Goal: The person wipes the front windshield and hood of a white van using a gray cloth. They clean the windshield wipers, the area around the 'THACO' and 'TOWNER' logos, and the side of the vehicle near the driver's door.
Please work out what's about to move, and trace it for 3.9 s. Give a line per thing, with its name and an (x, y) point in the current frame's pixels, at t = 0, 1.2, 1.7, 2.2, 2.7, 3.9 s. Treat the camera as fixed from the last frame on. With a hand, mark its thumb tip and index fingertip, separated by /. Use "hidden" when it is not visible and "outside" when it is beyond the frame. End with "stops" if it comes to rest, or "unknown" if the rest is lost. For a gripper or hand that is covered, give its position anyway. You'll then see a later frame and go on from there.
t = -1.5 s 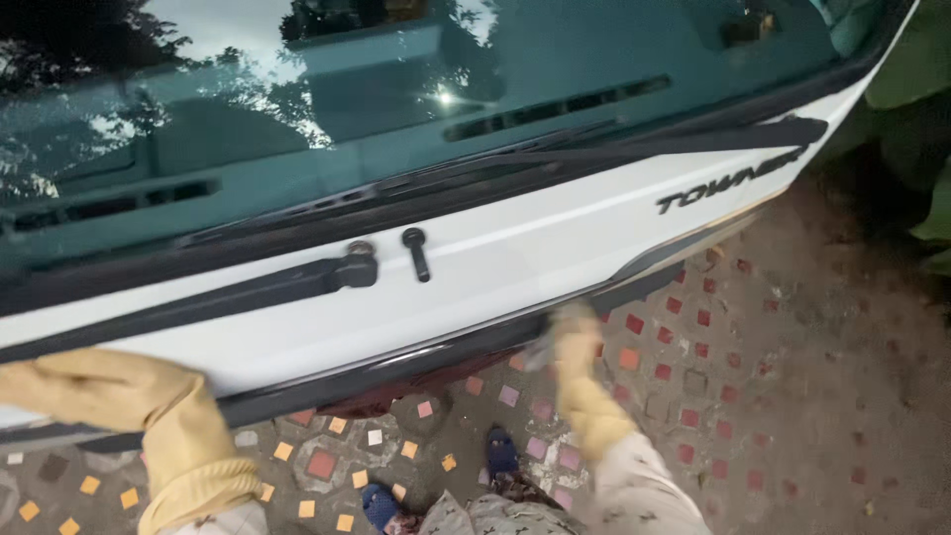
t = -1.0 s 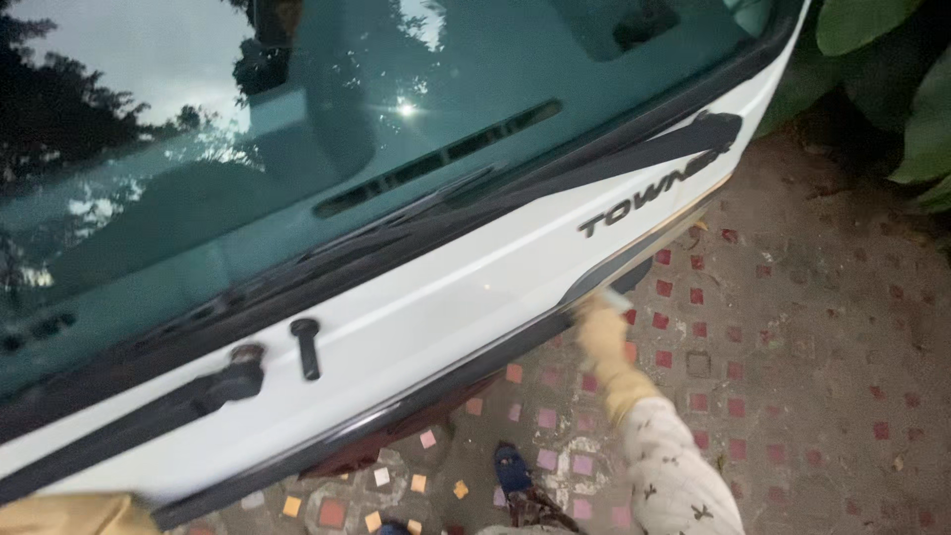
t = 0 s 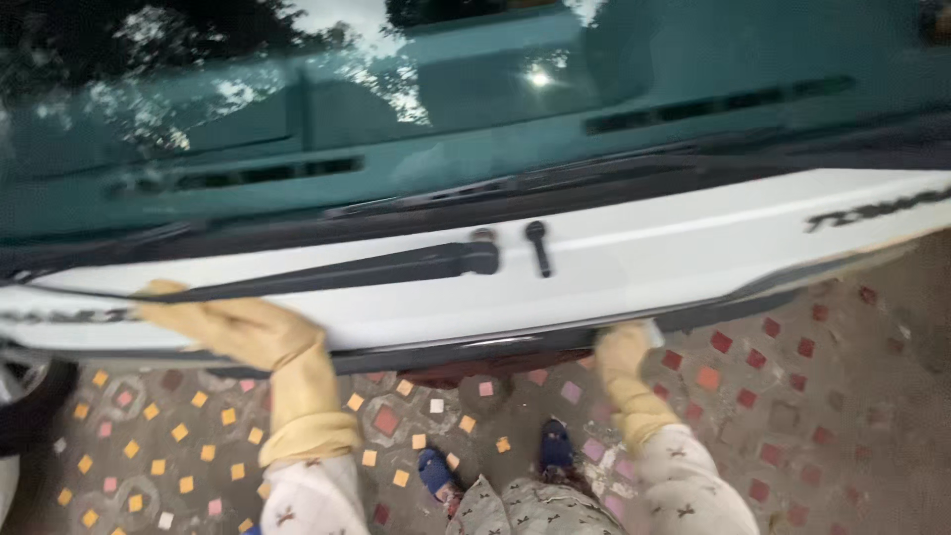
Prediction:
gray cloth: (642, 333) (387, 371) (442, 337) (410, 321) (270, 307) (82, 318)
left hand: (206, 309)/(143, 310) (390, 373)/(332, 321) (436, 299)/(408, 269) (374, 288)/(353, 281) (254, 290)/(190, 249) (43, 322)/outside
right hand: (613, 338)/(614, 346) (420, 362)/(408, 319) (487, 325)/(460, 303) (494, 313)/(467, 296) (481, 311)/(463, 296) (332, 325)/(297, 310)

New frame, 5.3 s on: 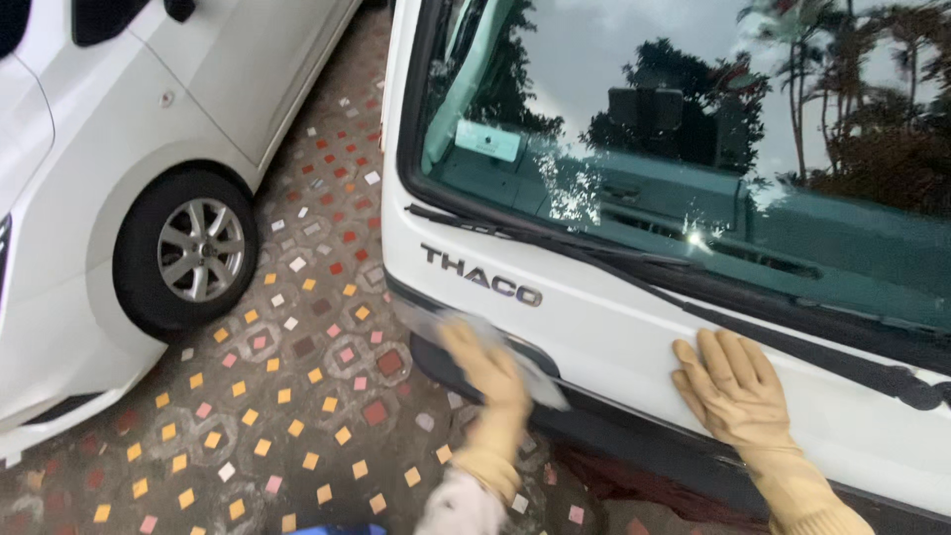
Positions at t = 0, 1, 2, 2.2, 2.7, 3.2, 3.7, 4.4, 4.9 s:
gray cloth: (483, 349) (570, 397) (506, 411) (507, 406) (399, 309) (633, 330) (620, 349) (629, 345) (638, 366)
left hand: (484, 346)/(455, 322) (528, 381)/(491, 376) (518, 398)/(517, 393) (528, 425)/(532, 392) (394, 304)/(359, 291) (654, 333)/(648, 303) (619, 311)/(605, 290) (631, 305)/(614, 286) (643, 329)/(641, 317)
right hand: (671, 376)/(683, 349) (674, 374)/(685, 345) (663, 368)/(673, 342) (668, 366)/(679, 339) (670, 362)/(670, 334) (684, 370)/(685, 340) (693, 380)/(694, 352) (810, 427)/(807, 404) (814, 426)/(817, 408)

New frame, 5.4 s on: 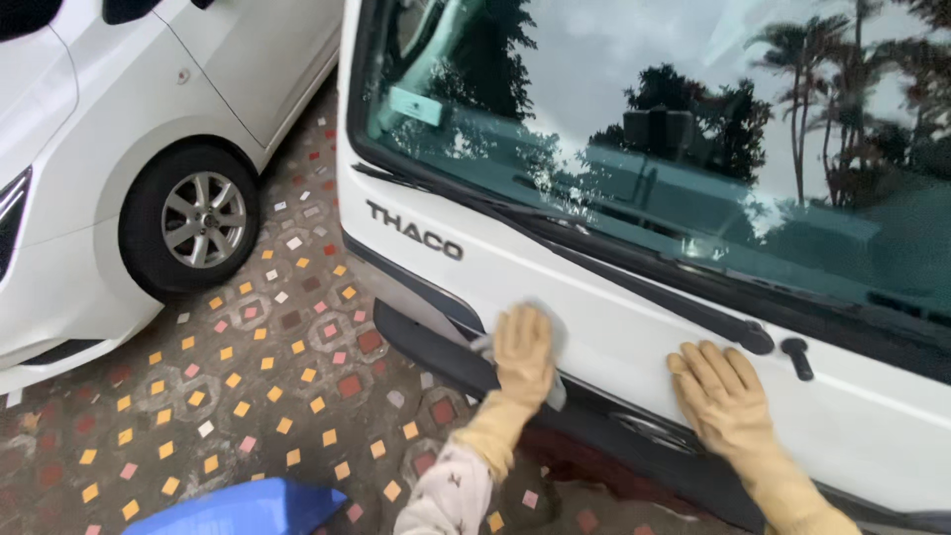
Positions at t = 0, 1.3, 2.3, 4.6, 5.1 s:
gray cloth: (535, 349) (377, 245) (607, 119) (851, 180) (392, 20)
left hand: (526, 327)/(521, 315) (362, 216)/(338, 193) (616, 81)/(605, 78) (823, 147)/(868, 127) outside
right hand: (668, 383)/(675, 369) (563, 336)/(572, 312) (578, 334)/(582, 308) (655, 389)/(670, 368) (656, 394)/(671, 374)

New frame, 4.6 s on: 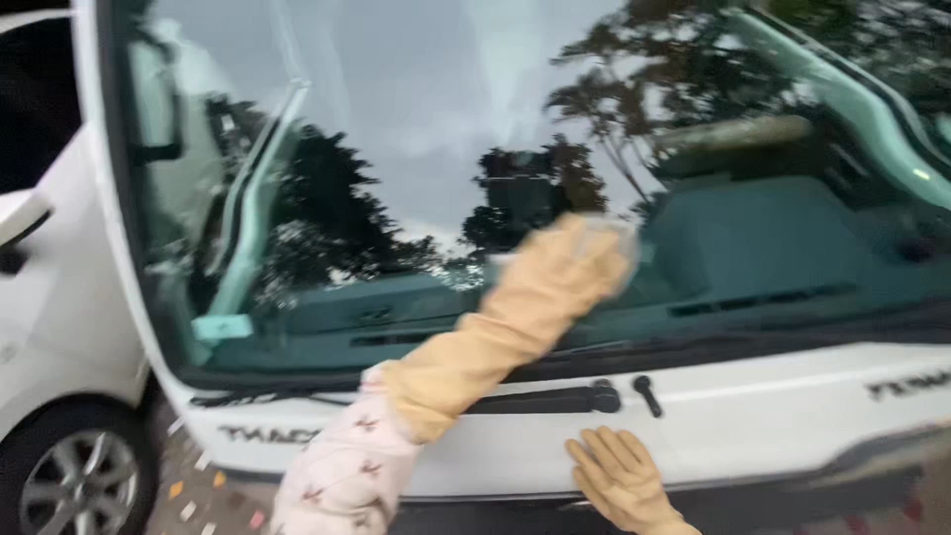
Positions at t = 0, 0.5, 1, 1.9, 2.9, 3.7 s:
gray cloth: (602, 250) (179, 264) (511, 207) (167, 348) (324, 425) (753, 491)
left hand: (571, 233)/(589, 211) (144, 239)/(137, 242) (485, 208)/(480, 203) (158, 349)/(103, 324) (335, 429)/(287, 422) (756, 518)/(741, 454)
right hand: (576, 469)/(575, 446) (582, 471)/(582, 448) (581, 471)/(583, 450) (584, 475)/(584, 448) (624, 511)/(631, 472) (735, 508)/(745, 457)

